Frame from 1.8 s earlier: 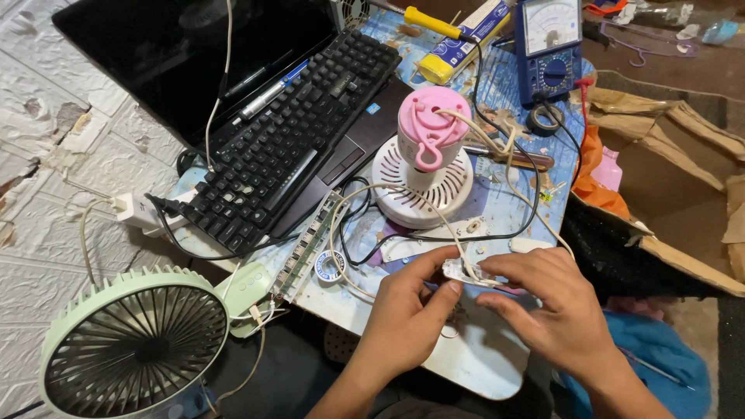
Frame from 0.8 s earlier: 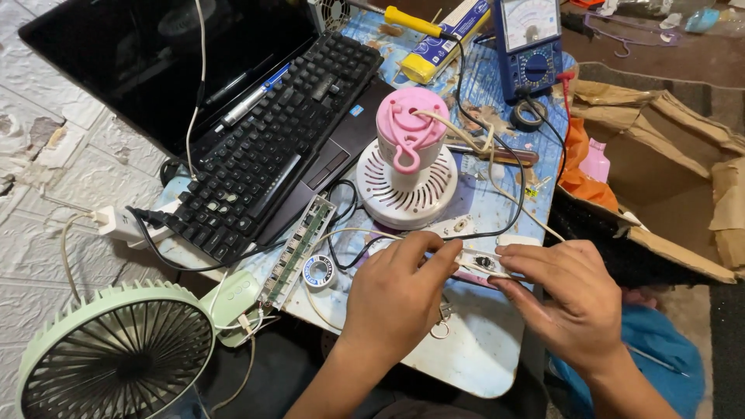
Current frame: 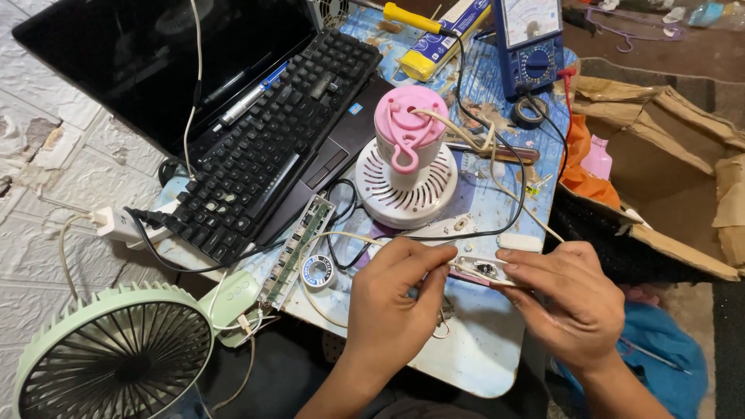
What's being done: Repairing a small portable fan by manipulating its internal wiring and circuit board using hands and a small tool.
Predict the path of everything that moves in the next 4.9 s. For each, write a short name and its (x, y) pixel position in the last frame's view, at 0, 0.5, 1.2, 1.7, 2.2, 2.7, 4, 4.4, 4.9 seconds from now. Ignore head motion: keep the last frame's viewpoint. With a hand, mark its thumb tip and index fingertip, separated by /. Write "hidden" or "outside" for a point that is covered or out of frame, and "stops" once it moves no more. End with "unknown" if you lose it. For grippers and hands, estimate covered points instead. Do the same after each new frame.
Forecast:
cream fan power cord: (349, 234) (358, 229) (361, 227) (362, 229) (379, 232) (379, 226) (376, 233) (377, 238) (371, 240)
left hand: (441, 266)/(455, 249) (452, 274)/(461, 255) (462, 283)/(473, 274) (456, 285)/(467, 250) (450, 278)/(454, 255) (460, 271)/(468, 252) (462, 266)/(469, 259) stops

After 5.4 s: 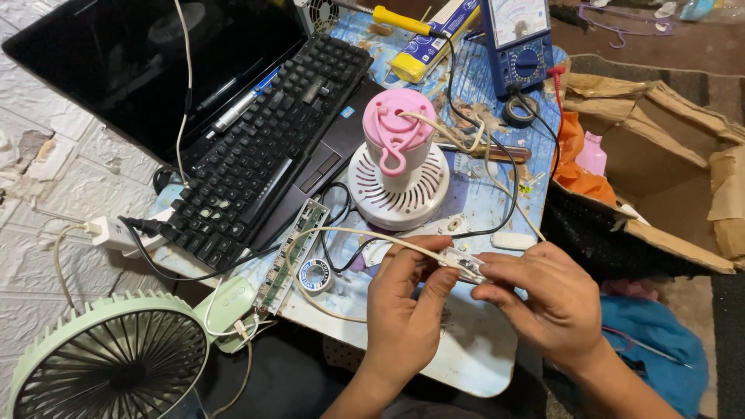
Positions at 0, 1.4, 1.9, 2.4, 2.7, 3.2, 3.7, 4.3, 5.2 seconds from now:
left hand: (448, 268)/(449, 246) (439, 270)/(445, 241) (445, 269)/(449, 236) (450, 272)/(456, 238) (452, 274)/(454, 237) (455, 279)/(443, 231) (461, 287)/(450, 239) (454, 285)/(453, 243) (445, 280)/(454, 253)
right hand: (477, 296)/(483, 271) (479, 295)/(481, 276) (506, 280)/(497, 263) (493, 275)/(476, 261) (489, 284)/(475, 250) (485, 288)/(467, 241) (477, 307)/(471, 247) (478, 299)/(489, 290) (489, 292)/(490, 299)

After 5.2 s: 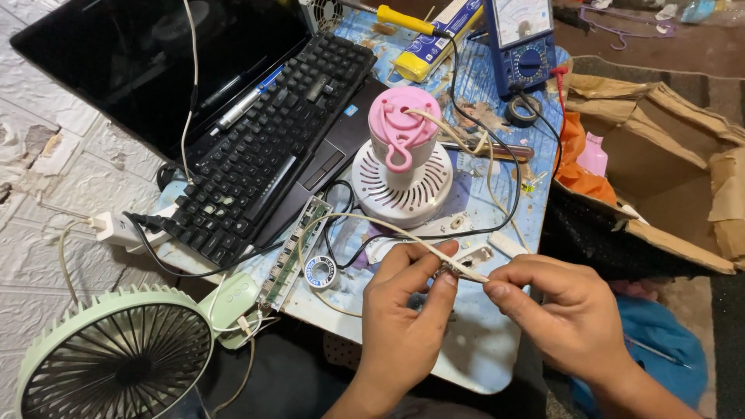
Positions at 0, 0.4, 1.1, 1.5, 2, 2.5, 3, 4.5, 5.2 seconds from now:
white inline switch housing: (468, 260) (464, 271) (461, 278) (466, 287) (470, 292) (471, 291) (469, 286) stops
cream fan power cord: (375, 220) (377, 217) (377, 216) (380, 222) (381, 222) (379, 220) (377, 227) (365, 234) (363, 246)
left hand: (448, 275)/(457, 248) (451, 281)/(452, 259) (446, 282)/(449, 268) (451, 288)/(454, 274) (456, 289)/(447, 250) (452, 280)/(466, 271) (454, 270)/(457, 280) (450, 269)/(452, 270) (458, 275)/(462, 269)
right hand: (492, 287)/(493, 294) (497, 277)/(497, 299) (496, 309)/(496, 291) (501, 293)/(502, 296) (505, 294)/(509, 311) (500, 295)/(522, 322) (508, 310)/(502, 308) (500, 290)/(488, 276) (505, 300)/(483, 278)

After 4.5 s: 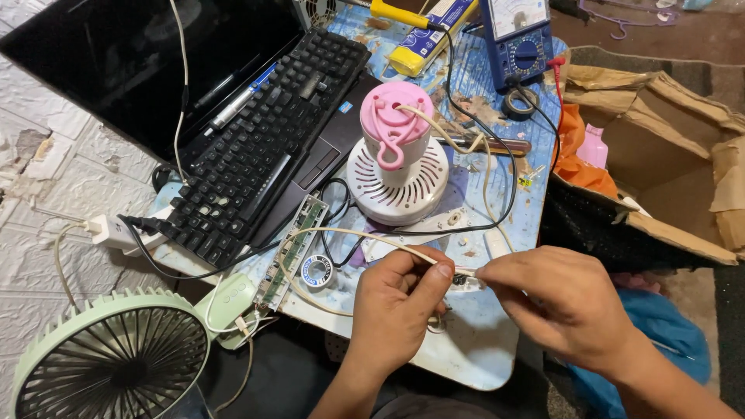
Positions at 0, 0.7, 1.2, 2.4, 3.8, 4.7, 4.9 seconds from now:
white inline switch housing: (464, 280) (468, 281) (471, 285) (468, 281) (476, 291) (469, 287) (470, 288)
cream fan power cord: (361, 234) (358, 246) (361, 245) (361, 246) (363, 255) (363, 246) (365, 246)
left hand: (447, 267)/(449, 268) (454, 274)/(459, 268) (458, 276)/(465, 274) (449, 269)/(454, 269) (457, 276)/(467, 273) (451, 272)/(459, 275) (453, 272)/(461, 276)
right hand: (497, 288)/(485, 275) (503, 299)/(481, 276) (501, 300)/(481, 279) (492, 295)/(480, 275) (494, 288)/(491, 286) (476, 304)/(478, 286) (478, 306)/(478, 287)

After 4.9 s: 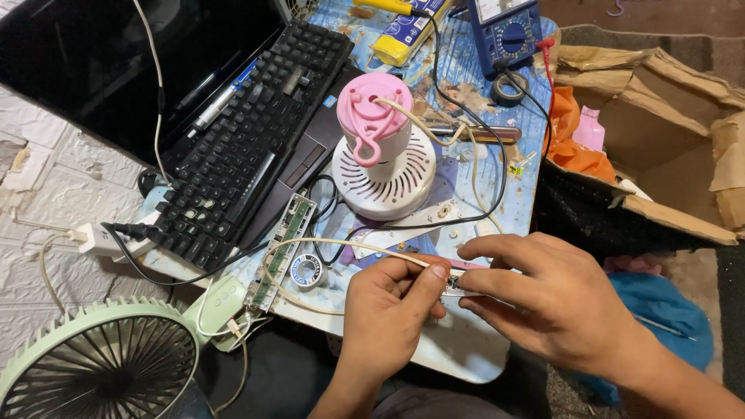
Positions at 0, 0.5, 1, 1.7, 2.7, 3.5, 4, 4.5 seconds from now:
cream fan power cord: (349, 243) (346, 260) (347, 265) (356, 231) (306, 260) (306, 258) (295, 255) (281, 283)
left hand: (441, 266)/(449, 270) (448, 269)/(455, 267) (442, 270)/(459, 277) (437, 276)/(432, 271) (453, 291)/(451, 283) (450, 285)/(459, 275) (425, 287)/(444, 266) (412, 281)/(436, 272)
right hand: (464, 301)/(464, 281) (473, 283)/(466, 280) (476, 278)/(465, 274) (477, 280)/(467, 273) (474, 290)/(462, 292) (466, 286)/(458, 292) (465, 279)/(457, 280) (466, 270)/(455, 267)

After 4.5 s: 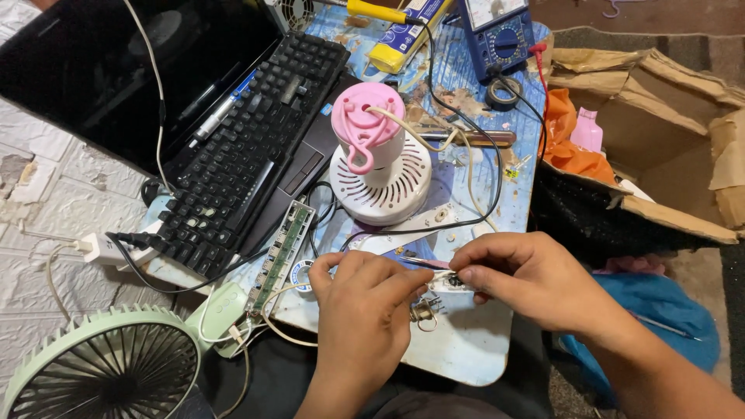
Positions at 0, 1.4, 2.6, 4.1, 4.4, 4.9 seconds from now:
cream fan power cord: (279, 291) (293, 273) (299, 259) (297, 263) (300, 278) (301, 278)
left hand: (408, 287)/(432, 278) (427, 292)/(436, 288) (454, 280)/(450, 275) (434, 275)/(433, 267) (441, 282)/(447, 265) (444, 276)/(453, 264)
right hand: (462, 275)/(452, 272) (462, 271)/(450, 274) (458, 266)/(459, 257) (461, 269)/(469, 265) (465, 270)/(471, 267) (465, 266)/(452, 260)

